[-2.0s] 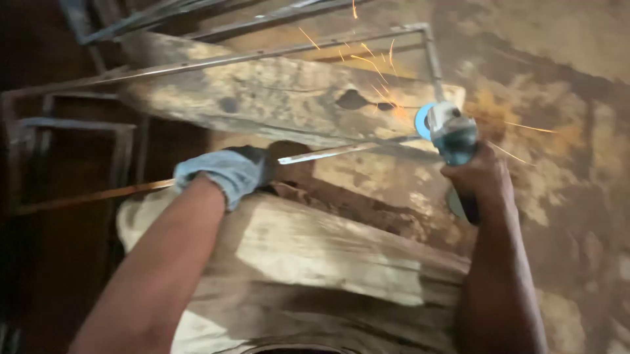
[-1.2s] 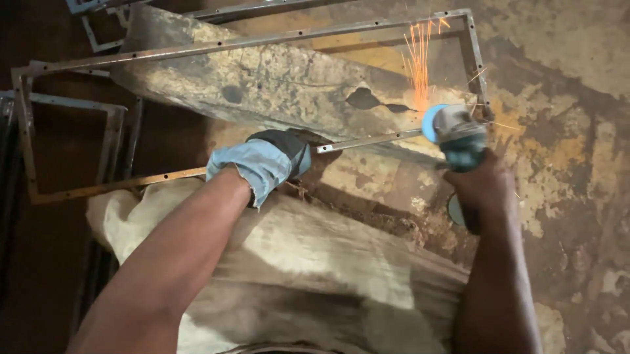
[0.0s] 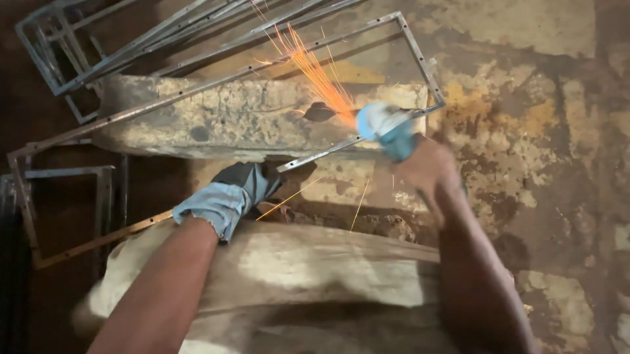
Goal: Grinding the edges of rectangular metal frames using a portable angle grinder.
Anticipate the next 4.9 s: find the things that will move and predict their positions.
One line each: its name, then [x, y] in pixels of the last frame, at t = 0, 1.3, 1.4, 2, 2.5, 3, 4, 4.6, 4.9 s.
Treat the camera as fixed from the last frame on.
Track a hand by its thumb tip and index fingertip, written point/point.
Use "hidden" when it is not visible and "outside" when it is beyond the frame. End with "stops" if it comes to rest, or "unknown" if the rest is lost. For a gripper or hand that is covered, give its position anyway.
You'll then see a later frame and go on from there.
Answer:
teal angle grinder with blue disc: [396, 140] [355, 159] [370, 151] [360, 155] [372, 155] [421, 125] [380, 142] [395, 141] [358, 156]
rectangular metal frame with holes: [228, 136] [227, 142] [228, 138] [241, 134] [239, 137] [243, 135] [257, 122] [254, 125] [243, 139]
left hand: [280, 177]/[266, 178] [279, 186]/[269, 187] [264, 192]/[261, 191] [276, 186]/[270, 186] [275, 181]/[269, 185] [281, 180]/[271, 183] [266, 185]/[260, 189] [280, 184]/[274, 180] [292, 184]/[293, 178]
right hand: [387, 162]/[418, 142] [360, 189]/[374, 161] [364, 180]/[379, 157] [358, 183]/[376, 155] [372, 179]/[391, 156] [409, 154]/[429, 137] [376, 167]/[398, 150] [384, 167]/[406, 142] [370, 173]/[391, 151]

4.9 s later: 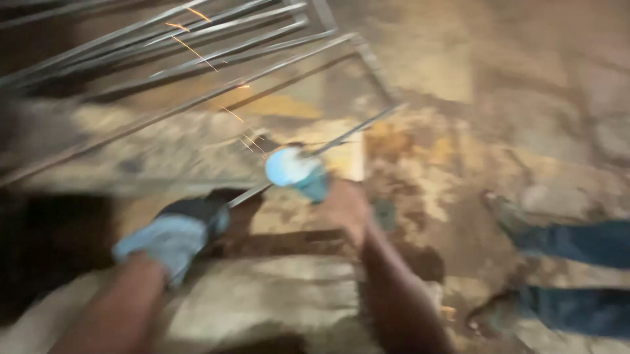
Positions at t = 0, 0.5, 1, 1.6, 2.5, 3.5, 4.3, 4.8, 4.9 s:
teal angle grinder with blue disc: [311, 181] [357, 174] [378, 200] [435, 181] [436, 183] [444, 183] [444, 183] [431, 177] [434, 184]
rectangular metal frame with holes: [197, 167] [220, 166] [222, 172] [186, 180] [187, 173] [179, 162] [63, 21] outside outside
left hand: [250, 210]/[249, 204] [306, 186]/[306, 180] [305, 154]/[302, 149] [209, 225]/[207, 222] [221, 126]/[220, 108] [247, 127]/[233, 123] outside outside outside
right hand: [323, 196]/[340, 175] [349, 202]/[370, 182] [363, 215]/[389, 200] [414, 197]/[434, 189] [412, 187]/[435, 179] [420, 180]/[439, 174] [419, 182]/[450, 176] [408, 183]/[438, 181] [410, 183]/[437, 182]

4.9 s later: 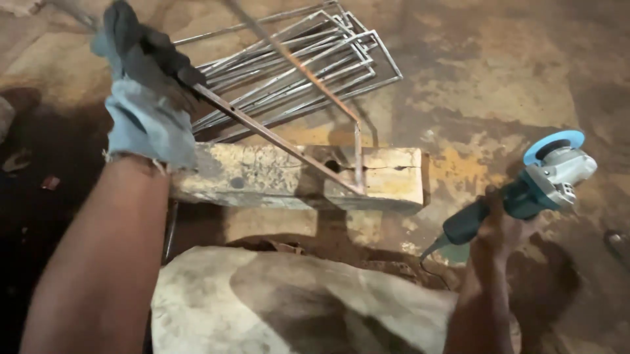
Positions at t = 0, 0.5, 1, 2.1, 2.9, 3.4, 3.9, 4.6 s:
teal angle grinder with blue disc: [524, 197] [507, 194] [504, 193] [508, 228] hidden hidden hidden [495, 199]
rectangular metal frame with holes: [217, 49] [195, 171] [236, 190] [230, 200] [232, 206] [256, 203] [252, 206] [254, 214]
left hand: [112, 13]/[143, 34] [153, 165]/[162, 172] [203, 233]/[210, 241] [227, 175]/[199, 151] [230, 188]/[198, 161] [184, 277]/[177, 263] [184, 268]/[174, 280] [204, 285]/[209, 279]
right hand: [491, 194]/[530, 196] [477, 194]/[506, 188] [485, 196]/[516, 185] [492, 219]/[496, 217] unknown

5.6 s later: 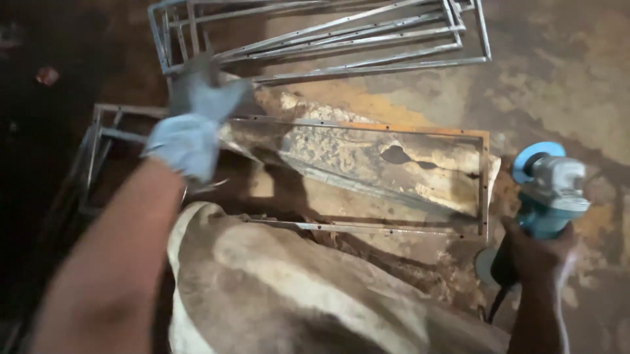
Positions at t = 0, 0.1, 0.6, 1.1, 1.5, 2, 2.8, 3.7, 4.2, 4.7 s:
teal angle grinder with blue disc: [541, 214] [529, 209] [414, 155] [388, 131] [380, 134] [371, 126] [449, 138] [418, 134] [412, 131] [456, 139]
rectangular metal frame with holes: [287, 172] [287, 172] [265, 179] [267, 165] [275, 170] [271, 168] [252, 166] stops
left hand: [250, 82]/[221, 70] [290, 80]/[243, 40] [325, 120]/[274, 70] [307, 128]/[282, 100] [292, 152]/[296, 154] [292, 159]/[296, 159] [329, 111]/[280, 61] [327, 110]/[282, 63] [326, 108]/[277, 62] [331, 111]/[282, 64]
right hand: [508, 221]/[553, 215] [496, 217]/[537, 210] [402, 172]/[422, 149] [377, 153]/[399, 135] [372, 157]/[392, 136] [362, 152]/[384, 130] [431, 159]/[458, 142] [397, 153]/[426, 136] [397, 152]/[429, 127] [436, 160]/[472, 138]

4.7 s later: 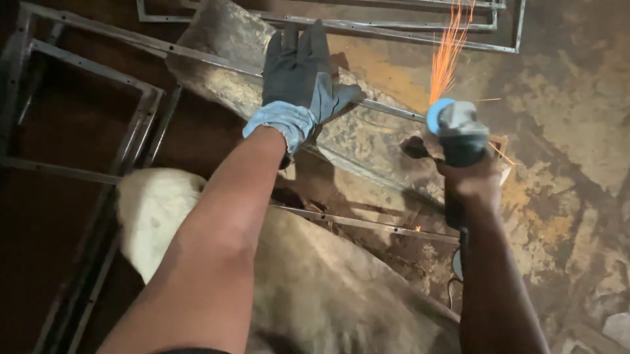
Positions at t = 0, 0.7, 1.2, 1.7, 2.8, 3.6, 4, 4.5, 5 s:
teal angle grinder with blue disc: [463, 148] [510, 166] [501, 156] [517, 183] [533, 201] [544, 214] [548, 171] [531, 168] [497, 152]
rectangular metal frame with holes: [251, 136] [252, 138] [267, 134] [266, 144] [268, 134] [275, 136] [275, 137] [274, 139] [269, 141]
right hand: [439, 164]/[476, 149] [482, 180]/[512, 174] [475, 174]/[507, 163] [497, 197]/[523, 190] [509, 214]/[528, 218] [518, 226]/[534, 228] [522, 182]/[544, 178] [507, 180]/[538, 173] [477, 172]/[507, 160]

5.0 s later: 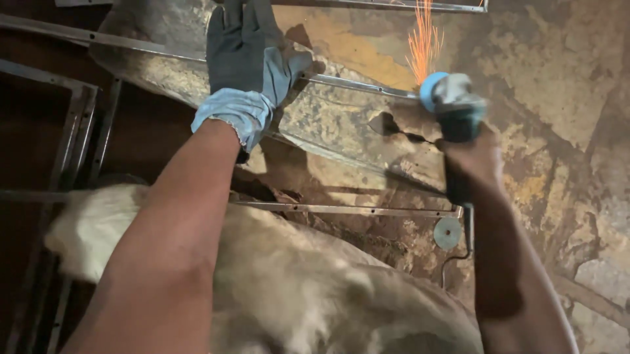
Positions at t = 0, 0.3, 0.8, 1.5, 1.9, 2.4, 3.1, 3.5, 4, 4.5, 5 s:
teal angle grinder with blue disc: [459, 123] [468, 123] [413, 111] [412, 105] [495, 144] [485, 193] [481, 189] [479, 206] [484, 204] [478, 236] [476, 208]
rectangular metal frame with holes: [217, 132] [208, 134] [209, 137] [209, 133] [213, 136] [215, 130] [222, 131] [219, 131] [231, 130] [228, 134] [225, 125]
left hand: [308, 59]/outside [308, 65]/outside [246, 131]/[252, 131] [246, 127]/[251, 125] [245, 129]/[250, 130] [280, 88]/[256, 38] [306, 68]/outside [297, 67]/outside [295, 73]/[255, 2] [285, 70]/[247, 25] [288, 67]/outside
right hand: [440, 145]/[468, 130] [443, 144]/[467, 128] [389, 137]/[422, 115] [388, 132]/[417, 112] [472, 157]/[496, 152] [465, 205]/[480, 202] [462, 205]/[480, 200] [460, 222]/[481, 216] [464, 218]/[481, 213] [460, 247]/[474, 244] [458, 224]/[472, 218]

